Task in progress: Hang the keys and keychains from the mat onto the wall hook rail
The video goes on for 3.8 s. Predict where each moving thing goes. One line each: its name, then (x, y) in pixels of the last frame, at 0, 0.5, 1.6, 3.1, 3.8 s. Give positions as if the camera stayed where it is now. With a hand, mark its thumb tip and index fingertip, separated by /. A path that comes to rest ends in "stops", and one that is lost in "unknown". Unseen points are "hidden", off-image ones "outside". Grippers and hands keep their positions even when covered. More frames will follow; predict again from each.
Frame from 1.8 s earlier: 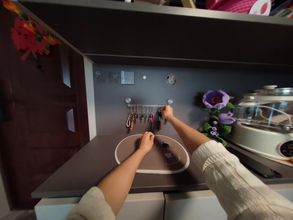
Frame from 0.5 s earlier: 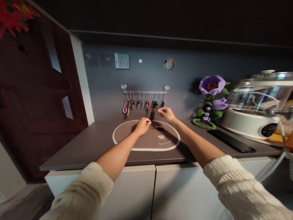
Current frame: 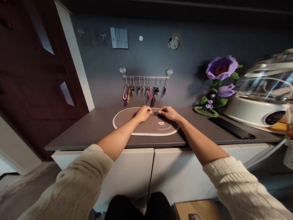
black-headed keys on a ring: (158, 114) (156, 114) (156, 111) (164, 88) (163, 91)
left hand: (151, 112)/(152, 113) (151, 113)/(153, 113) (154, 107)/(154, 108) (152, 109)/(153, 112) (151, 108)/(151, 109)
right hand: (158, 112)/(159, 113) (156, 114)/(158, 115) (156, 109)/(158, 109) (165, 84)/(165, 84) (167, 93)/(166, 93)

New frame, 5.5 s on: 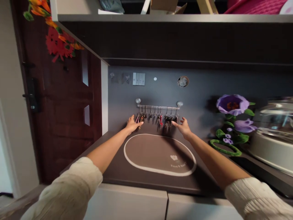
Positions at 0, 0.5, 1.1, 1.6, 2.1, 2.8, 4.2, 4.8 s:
pink loop keychain: (137, 120) (143, 116) (140, 109) (150, 130) (146, 139) stops
keys with tan-gold pendant: (141, 122) (149, 123) (147, 118) (152, 140) (143, 144) (143, 144) hidden hidden
black-headed keys on a ring: (173, 120) (169, 119) (176, 110) hidden hidden hidden hidden hidden
keys with red tag: (161, 121) (161, 121) (161, 121) (161, 121) (159, 122) (159, 141) stops
keys with dark brown leather fob: (167, 124) (165, 125) (170, 122) (178, 142) (172, 147) stops
small keys with reddish tag: (176, 120) (173, 118) (180, 109) (167, 132) (160, 143) hidden hidden hidden
silver keys on a ring: (151, 119) (151, 119) (151, 119) (151, 119) (157, 118) (152, 145) stops
left hand: (143, 123)/(135, 115) (152, 114)/(146, 115) (150, 109)/(143, 108) (153, 138)/(152, 131) (158, 118)/(159, 119) (157, 133)/(154, 129) (145, 136)/(142, 138) (148, 143)/(150, 143)
right hand: (172, 121)/(181, 117) (163, 116)/(175, 115) (171, 108)/(180, 106) (164, 137)/(163, 129) (157, 117)/(157, 118) (162, 133)/(161, 130) (157, 132)/(156, 148) (153, 130)/(152, 140)

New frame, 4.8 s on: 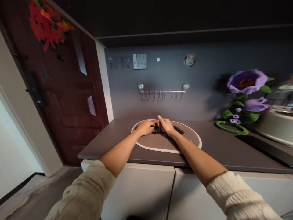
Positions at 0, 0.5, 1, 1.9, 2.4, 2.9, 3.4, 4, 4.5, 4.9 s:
keys with tan-gold pendant: hidden hidden (150, 124) (148, 125) (146, 116) (142, 105) (141, 106) stops
left hand: (154, 127)/(156, 128) (152, 124)/(154, 125) (152, 118)/(152, 119) (154, 118)/(153, 118) (138, 116)/(139, 119) (138, 116)/(140, 118) (138, 116)/(140, 118) (138, 116)/(140, 118) (138, 116)/(140, 118) (147, 121)/(148, 120)
right hand: (159, 115)/(158, 125) (157, 122)/(156, 123) (154, 123)/(154, 122) (155, 119)/(155, 120) (150, 108)/(152, 110) (146, 96)/(145, 97) (146, 97)/(144, 98) (147, 100)/(146, 100) (151, 103)/(151, 101) (159, 116)/(157, 114)

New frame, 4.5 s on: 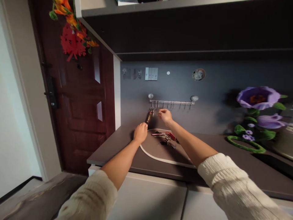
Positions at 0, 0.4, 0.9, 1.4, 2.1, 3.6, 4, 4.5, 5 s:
pink loop keychain: (158, 134) (158, 134) hidden hidden (160, 131) (159, 136) (161, 136) (160, 133) (158, 121)
left hand: (146, 125)/(147, 127) (155, 130)/(156, 130) (162, 134)/(162, 134) (159, 129)/(159, 130) (161, 126)/(161, 127) (162, 126)/(163, 127) (161, 124)/(162, 126) (158, 122)/(159, 125) (150, 122)/(151, 125)
right hand: (160, 112)/(159, 111) (167, 126)/(165, 124) (169, 132)/(166, 130) (167, 132)/(165, 130) (162, 131)/(162, 130) (166, 126)/(165, 126) (165, 126)/(165, 127) (164, 124)/(164, 124) (162, 112)/(163, 114)

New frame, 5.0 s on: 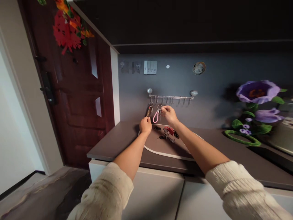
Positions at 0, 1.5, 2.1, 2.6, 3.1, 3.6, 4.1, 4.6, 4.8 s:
pink loop keychain: (157, 116) hidden (152, 111) stops
small black-headed key: (158, 129) (158, 129) (158, 129) (158, 129) (158, 129) (158, 128) (158, 128) (160, 123) (161, 122)
left hand: (149, 118)/(150, 120) (149, 118)/(150, 121) (154, 124)/(155, 124) (155, 127)/(155, 125) (156, 126)/(157, 126) (157, 126)/(157, 126) (157, 123)/(158, 125) (159, 119)/(160, 120) (159, 118)/(160, 119)

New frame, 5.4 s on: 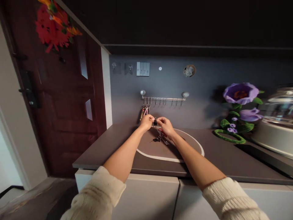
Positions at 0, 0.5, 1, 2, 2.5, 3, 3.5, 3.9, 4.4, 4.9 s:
small black-headed key: (155, 123) (154, 109) (151, 107) (150, 109) stops
round black-headed keys: (156, 140) (156, 140) (156, 140) (156, 140) (156, 140) (156, 138) (155, 136) (157, 134) (158, 134) (159, 134)
left hand: (153, 119)/(155, 120) (147, 122)/(149, 122) (146, 124)/(148, 124) (150, 127)/(151, 127) (155, 138)/(156, 137) (154, 138)/(154, 138) (155, 133)/(155, 134) (155, 129)/(154, 130) (157, 129)/(155, 129) (158, 129)/(157, 129)
right hand: (157, 120)/(156, 121) (155, 107)/(155, 109) (153, 104)/(151, 104) (157, 113)/(155, 113) (163, 130)/(160, 128) (161, 133)/(158, 132) (160, 133)/(158, 133) (159, 131)/(157, 131) (159, 130)/(158, 130) (160, 128)/(160, 129)

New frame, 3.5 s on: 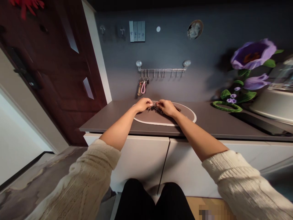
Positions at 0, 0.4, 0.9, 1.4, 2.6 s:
round black-headed keys: (152, 108) (154, 104) (155, 104) (156, 104) (155, 80)
right hand: (157, 105)/(156, 105) (156, 103)/(155, 103) (156, 101)/(156, 102) (157, 99)/(157, 101) (157, 76)/(155, 77)

